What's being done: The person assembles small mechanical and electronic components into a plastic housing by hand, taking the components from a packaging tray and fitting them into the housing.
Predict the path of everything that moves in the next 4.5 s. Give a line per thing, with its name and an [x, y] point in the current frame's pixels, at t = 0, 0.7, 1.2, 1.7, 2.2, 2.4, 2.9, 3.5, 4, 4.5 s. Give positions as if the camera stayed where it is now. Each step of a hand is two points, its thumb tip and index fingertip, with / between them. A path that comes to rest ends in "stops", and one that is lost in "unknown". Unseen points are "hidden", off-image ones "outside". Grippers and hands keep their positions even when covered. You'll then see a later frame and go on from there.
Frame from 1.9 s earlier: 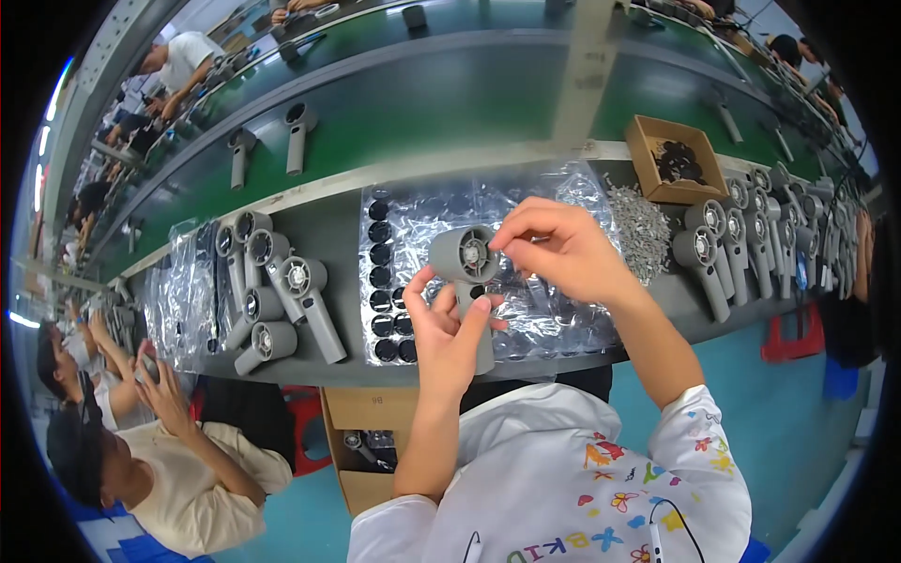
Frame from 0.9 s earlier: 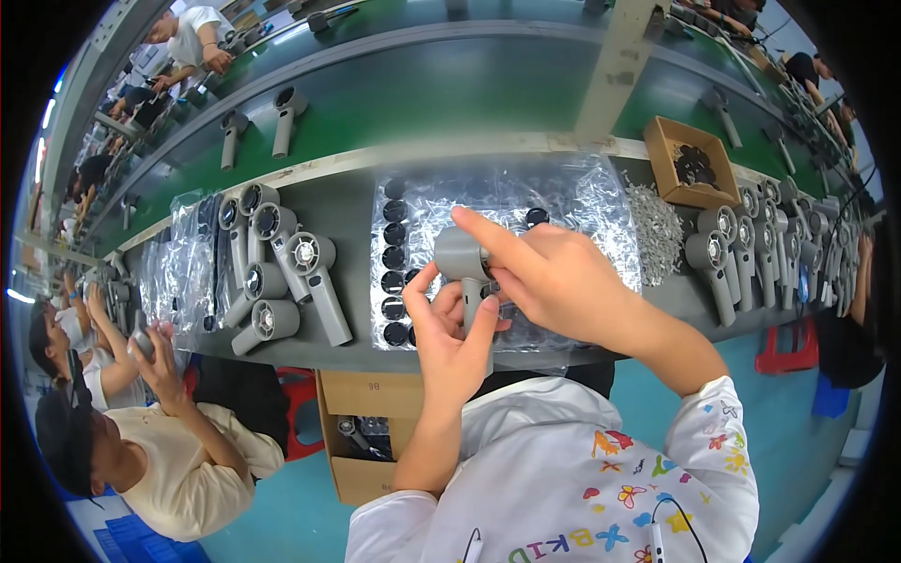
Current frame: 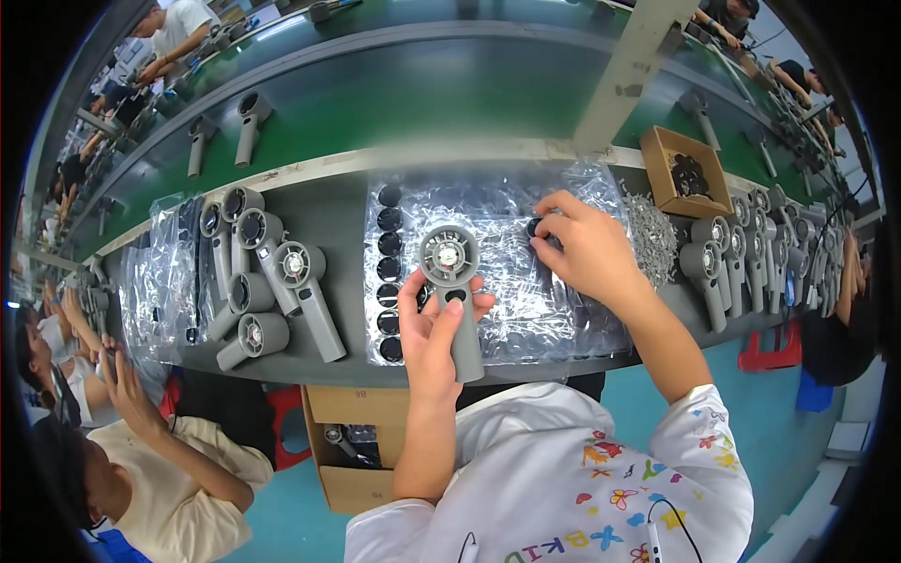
grey handheld fan housing: [453, 284] [465, 292] [508, 280] [504, 282] [497, 286] [494, 289] [508, 300] [518, 308] [518, 339] [527, 348]
black round cap: [538, 228] [532, 240] [524, 231] [521, 239] [510, 251] [506, 257] [520, 295] [530, 313] [524, 327] [524, 317]
left hand: [455, 299]/[429, 265] [476, 302]/[432, 261] [524, 295]/[472, 247] [521, 293]/[474, 244] [516, 295]/[467, 247] [514, 298]/[470, 251] [512, 301]/[481, 264] [522, 314]/[484, 272] [471, 304]/[493, 281] [515, 309]/[519, 277]
right hand: [544, 243]/[545, 228] [535, 244]/[524, 219] [540, 247]/[524, 217] [536, 254]/[520, 227] [531, 267]/[508, 250] [531, 273]/[504, 257] [543, 299]/[526, 255] [530, 309]/[507, 256] [544, 312]/[522, 263] [645, 378]/[634, 375]

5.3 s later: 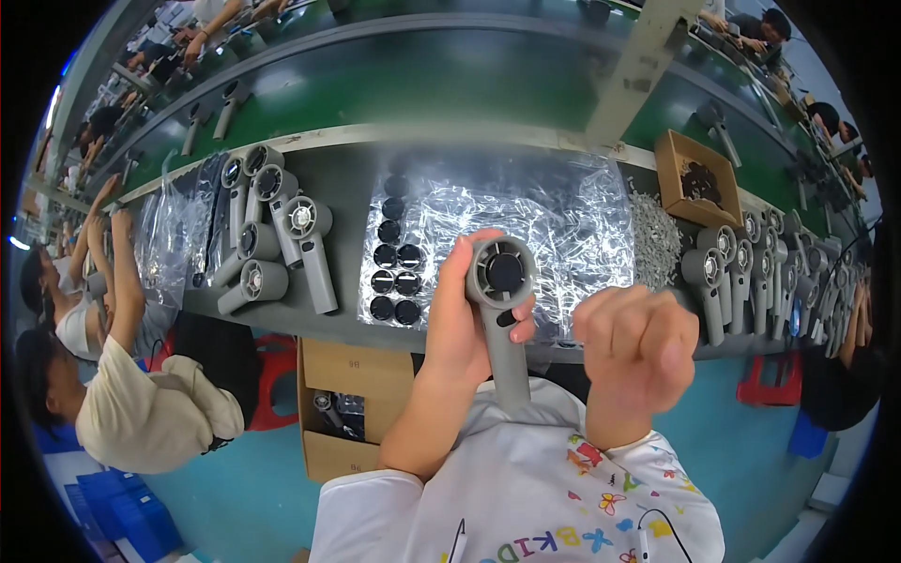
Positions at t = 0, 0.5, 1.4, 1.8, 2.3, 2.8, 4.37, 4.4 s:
grey handheld fan housing: [503, 304] [481, 283] [460, 149] [512, 54] [293, 73] stops
grey handheld fan housing: hidden hidden hidden [585, 62] [585, 62] [533, 47] [451, 282] [449, 282]
black round cap: [504, 272] [468, 251] [416, 122] [473, 50] [417, 46] [293, 57] stops
left hand: [450, 238]/[500, 241] [419, 249]/[465, 212] [457, 119]/[432, 100] [482, 71]/[453, 47] [510, 62]/[476, 48] [522, 64]/[518, 81] [479, 294]/[454, 258] [477, 293]/[452, 259]
right hand: [667, 347]/[647, 359] [511, 351]/[532, 348] [651, 212]/[651, 201] [635, 226]/[634, 220] [647, 211]/[648, 204] [652, 214]/[650, 206] [482, 278]/[466, 262] [480, 281]/[461, 262]

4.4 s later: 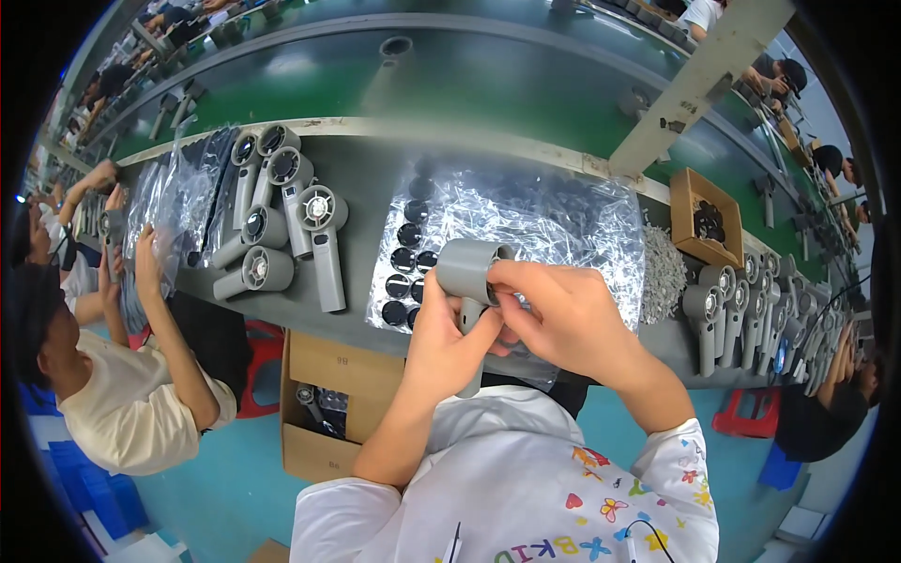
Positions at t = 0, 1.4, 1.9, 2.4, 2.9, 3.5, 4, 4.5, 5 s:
grey handheld fan housing: [470, 293] [406, 298] [492, 270] [508, 264] [507, 265] [504, 268] [501, 269] [495, 272] [484, 278]
black round cap: [427, 262] [521, 208] [542, 216] [533, 213] [530, 218] [530, 223] [530, 227] [522, 237] [506, 247]
left hand: [498, 307]/[474, 269] [417, 293]/[405, 258] [509, 274]/[482, 235] [528, 263]/[510, 232] [525, 264]/[510, 234] [526, 268]/[508, 234] [523, 271]/[507, 233] [519, 274]/[503, 237] [508, 282]/[488, 242]
right hand: [508, 297]/[494, 277] [547, 196]/[521, 200] [550, 228]/[542, 199] [539, 235]/[532, 205] [535, 238]/[527, 208] [535, 243]/[526, 213] [536, 244]/[527, 216] [533, 255]/[523, 233] [529, 271]/[510, 254]

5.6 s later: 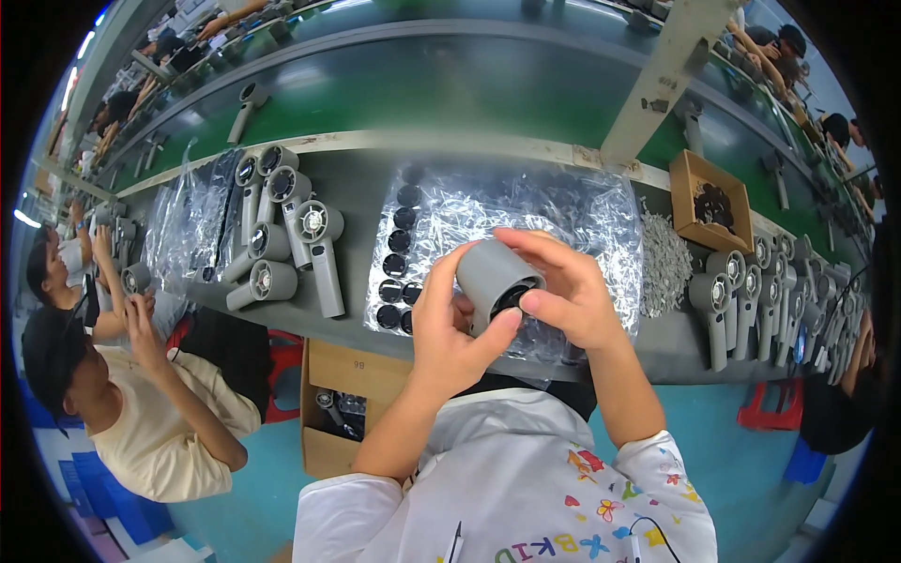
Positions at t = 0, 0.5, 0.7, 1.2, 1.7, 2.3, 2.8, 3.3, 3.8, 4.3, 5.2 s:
grey handheld fan housing: [493, 291] [505, 307] [508, 312] [479, 333] [482, 338] [473, 347] [503, 354] [464, 324] [493, 40] [333, 76] [333, 76]
grey handheld fan housing: [691, 127] [691, 127] [691, 127] [691, 127] [691, 127] [691, 127] [691, 127] [691, 127] [691, 127] [610, 22] [522, 302]
black round cap: [514, 301] [518, 309] [522, 325] [496, 309] [502, 321] [469, 323] [485, 308] [464, 263] hidden hidden hidden
left hand: [511, 308]/[477, 248] [515, 318]/[490, 258] [519, 332]/[489, 264] [449, 286]/[484, 270] [472, 299]/[499, 278] [414, 291]/[522, 283] [449, 278]/[523, 279] [475, 254]/[487, 251] [497, 72]/[466, 56] [586, 100]/[546, 89] [536, 339]/[515, 268]
right hand: [524, 301]/[507, 231] [529, 331]/[511, 258] [524, 350]/[510, 260] [774, 367]/[735, 361] [724, 423]/[695, 412] [667, 345]/[659, 370] [669, 347]/[668, 377] [662, 319]/[667, 315] [655, 319]/[659, 314] [663, 324]/[664, 321] [585, 306]/[585, 293]

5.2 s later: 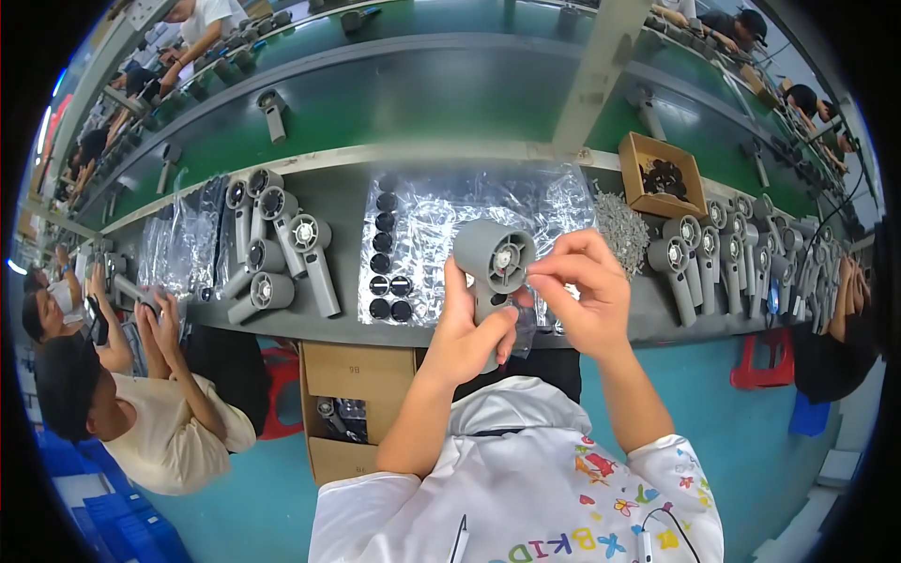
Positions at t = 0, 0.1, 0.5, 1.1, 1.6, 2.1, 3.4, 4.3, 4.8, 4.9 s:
grey handheld fan housing: [493, 279] [495, 284] [462, 290] [351, 317] [366, 321] [447, 293] [472, 292] [462, 299] [484, 310] [486, 305]
black round cap: [400, 286] [400, 286] [400, 286] [401, 288] [441, 247] [502, 253] [496, 269] [470, 279] [497, 317] [498, 314]
left hand: [509, 309]/[485, 253] [511, 315]/[484, 254] [485, 321]/[454, 268] [379, 330]/[360, 299] [389, 324]/[373, 302] [467, 305]/[443, 271] [497, 305]/[463, 268] [487, 306]/[457, 276] [484, 317]/[478, 276] [487, 318]/[474, 273]
right hand: [546, 277]/[544, 265] [529, 288]/[526, 276] [510, 299]/[489, 283] [429, 299]/[415, 291] [464, 227]/[444, 238] [505, 268]/[494, 239] [507, 284]/[503, 260] [506, 325]/[470, 282] [511, 319]/[504, 269] [510, 317]/[501, 270]

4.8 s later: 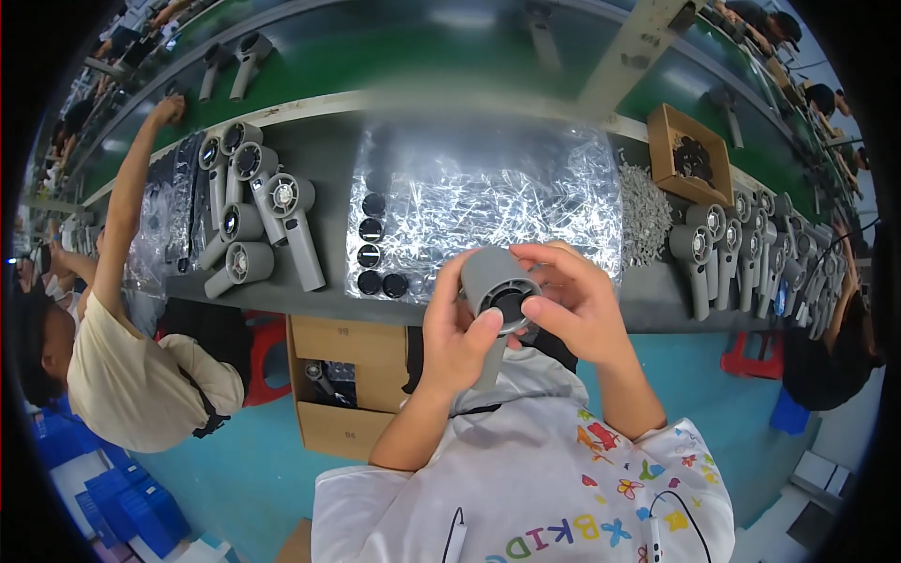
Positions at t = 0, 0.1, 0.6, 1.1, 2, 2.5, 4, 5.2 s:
grey handheld fan housing: [496, 300] [498, 295] [509, 303] [521, 333] [494, 311] [494, 304] [473, 301] [436, 92]
black round cap: [508, 304] [509, 302] [519, 334] [509, 331] [491, 325] [502, 323] [474, 312] [441, 76]
left hand: [494, 305]/[485, 248] [497, 307]/[480, 246] [517, 340]/[480, 254] [531, 380]/[479, 278] [484, 321]/[471, 248] [513, 327]/[484, 254] [436, 277]/[454, 245] [474, 73]/[447, 56]
right hand: [523, 305]/[516, 244] [523, 304]/[514, 244] [529, 338]/[511, 250] [542, 373]/[519, 262] [499, 342]/[509, 241] [511, 341]/[498, 257] [493, 309]/[487, 241] [639, 278]/[642, 269]

